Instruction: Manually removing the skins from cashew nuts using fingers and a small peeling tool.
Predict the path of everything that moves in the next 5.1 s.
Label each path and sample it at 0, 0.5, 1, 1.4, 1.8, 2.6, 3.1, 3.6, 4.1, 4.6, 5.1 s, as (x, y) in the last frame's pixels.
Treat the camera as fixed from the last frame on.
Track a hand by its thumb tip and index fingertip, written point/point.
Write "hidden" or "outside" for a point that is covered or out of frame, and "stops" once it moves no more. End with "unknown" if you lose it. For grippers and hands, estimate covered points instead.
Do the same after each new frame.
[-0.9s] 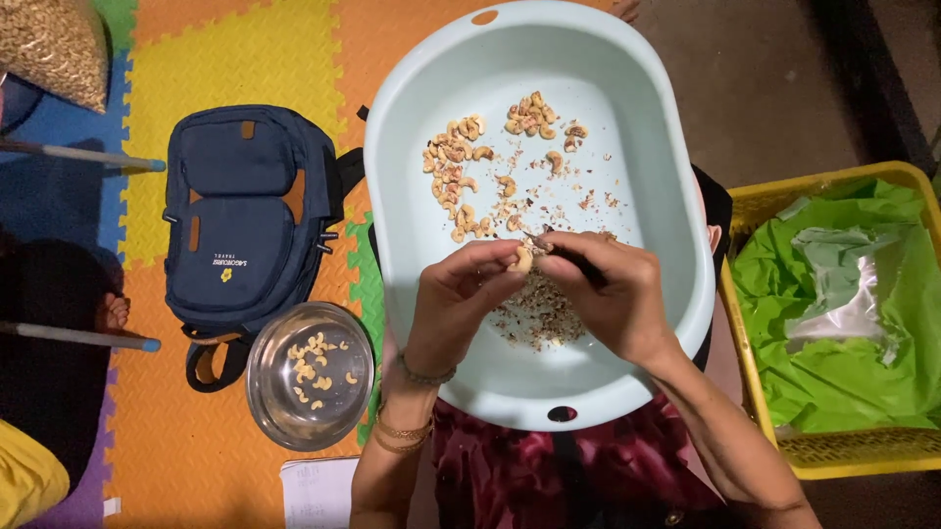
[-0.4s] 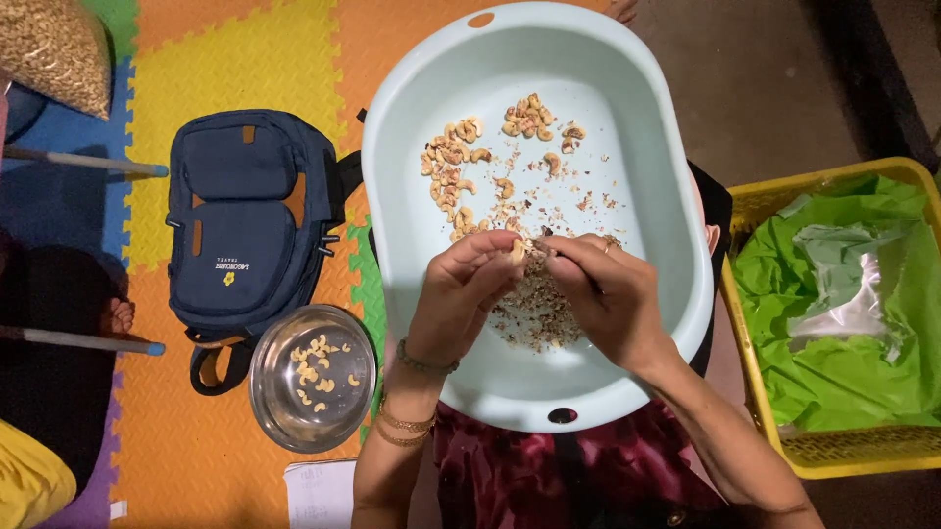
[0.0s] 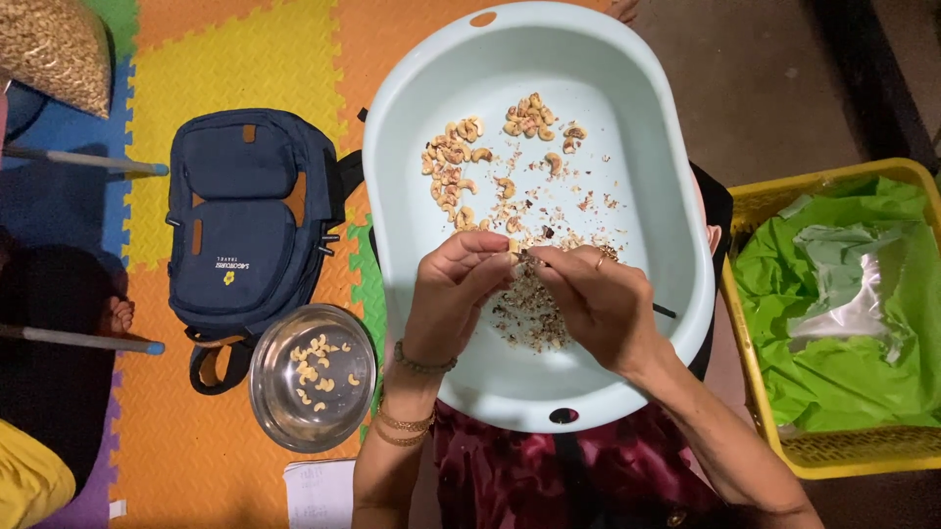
pale cashew nut: (515, 251) (519, 260) (536, 262) (533, 257) (540, 254) (516, 254) (516, 254) (523, 252) (514, 244) (515, 250) (510, 252)
small black-handled peeling knife: (585, 281) (576, 266) (583, 254) (584, 250) (590, 260) (572, 275) (580, 274) (595, 273) (583, 272) (593, 272) (604, 266)
left hand: (505, 261)/(505, 243) (506, 267)/(513, 256) (522, 268)/(536, 259) (513, 253)/(532, 249) (522, 256)/(535, 248) (512, 276)/(517, 238) (519, 279)/(519, 239) (522, 277)/(522, 238) (508, 269)/(512, 236) (506, 273)/(512, 240) (496, 261)/(514, 238)
right hand: (542, 269)/(528, 255) (550, 258)/(535, 247) (541, 259)/(542, 255) (555, 247)/(549, 248) (550, 253)/(553, 244) (540, 272)/(522, 256) (535, 269)/(524, 262) (546, 261)/(534, 253) (546, 266)/(532, 256) (547, 266)/(529, 255) (561, 256)/(548, 248)

